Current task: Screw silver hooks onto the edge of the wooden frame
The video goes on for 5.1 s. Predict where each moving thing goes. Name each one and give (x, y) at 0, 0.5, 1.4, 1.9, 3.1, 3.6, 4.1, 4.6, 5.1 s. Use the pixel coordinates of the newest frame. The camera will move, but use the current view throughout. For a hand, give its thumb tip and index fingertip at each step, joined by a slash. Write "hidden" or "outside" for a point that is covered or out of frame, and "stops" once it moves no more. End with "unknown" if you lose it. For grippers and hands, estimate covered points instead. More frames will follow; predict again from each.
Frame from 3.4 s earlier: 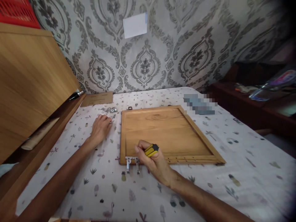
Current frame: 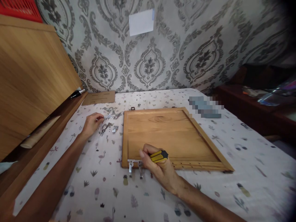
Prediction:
left hand: (105, 117)/(103, 118) (103, 120)/(103, 120) (115, 116)/(111, 117) (112, 117)/(111, 118) (102, 109)/(100, 106) (106, 109)/(105, 106) (101, 110)/(99, 108) (99, 112)/(98, 109) (98, 116)/(96, 113)

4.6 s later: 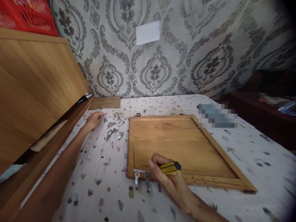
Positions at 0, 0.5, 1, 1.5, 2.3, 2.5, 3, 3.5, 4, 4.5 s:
left hand: (105, 117)/(104, 114) (103, 121)/(102, 118) (102, 122)/(101, 120) (113, 115)/(111, 112) (111, 116)/(110, 113) (108, 117)/(107, 118) (95, 132)/(94, 135) (98, 131)/(102, 131) (98, 138)/(98, 134) (101, 138)/(99, 140)

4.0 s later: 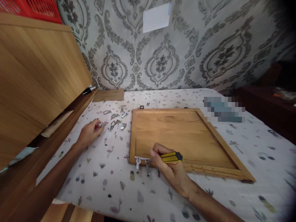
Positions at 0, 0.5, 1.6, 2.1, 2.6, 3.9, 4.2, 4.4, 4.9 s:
left hand: (102, 128)/(102, 125) (105, 128)/(103, 130) (121, 109)/(121, 106) (118, 110)/(117, 109) (116, 109)/(114, 106) (115, 107)/(114, 106) (121, 121)/(117, 120) (127, 135)/(124, 132) (145, 156)/(144, 159)

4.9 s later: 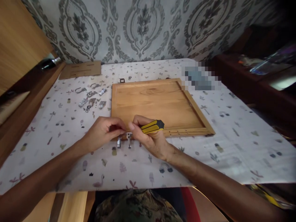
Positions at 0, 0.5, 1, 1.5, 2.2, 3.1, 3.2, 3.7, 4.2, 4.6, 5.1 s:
left hand: (125, 130)/(125, 133) (127, 131)/(130, 135) (129, 129)/(130, 137) (131, 130)/(130, 137) (128, 129)/(129, 134) (132, 131)/(131, 136) (132, 131)/(130, 137) (117, 129)/(125, 134) (113, 135)/(128, 136) (112, 134)/(125, 139) (116, 135)/(124, 139)
right hand: (126, 122)/(140, 136) (127, 122)/(140, 136) (125, 125)/(141, 137) (124, 128)/(139, 139) (125, 126)/(139, 138) (123, 126)/(139, 137) (123, 126)/(139, 137) (122, 126)/(139, 137) (125, 123)/(139, 136) (125, 123)/(139, 136) (126, 121)/(139, 136)

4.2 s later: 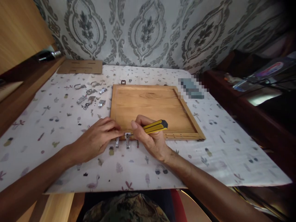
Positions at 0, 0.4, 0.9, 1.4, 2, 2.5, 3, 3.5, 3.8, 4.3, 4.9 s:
yellow and black screwdriver: (151, 128) (150, 127) (150, 127) (156, 126) (151, 124) (143, 119) (138, 117) (136, 113) (139, 115) (143, 116) (137, 113)
right hand: (130, 121)/(140, 135) (130, 121)/(140, 136) (130, 120)/(140, 135) (136, 117)/(144, 134) (130, 116)/(140, 132) (120, 118)/(135, 130) (128, 124)/(130, 123) (132, 118)/(128, 111) (126, 122)/(135, 118) (134, 120)/(139, 118) (129, 116)/(141, 116)

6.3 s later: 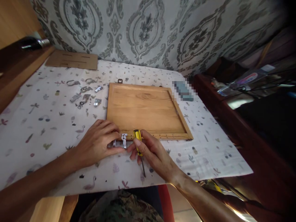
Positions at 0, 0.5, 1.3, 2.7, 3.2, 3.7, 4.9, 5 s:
yellow and black screwdriver: (139, 148) (145, 139) (143, 121) (136, 121) (137, 123) (136, 121) (133, 123) (133, 124)
right hand: (133, 140)/(133, 145) (140, 130)/(143, 139) (140, 119)/(140, 121) (129, 123)/(141, 118) (130, 124)/(141, 118) (126, 124)/(140, 116) (119, 131)/(131, 125) (119, 131)/(132, 126)

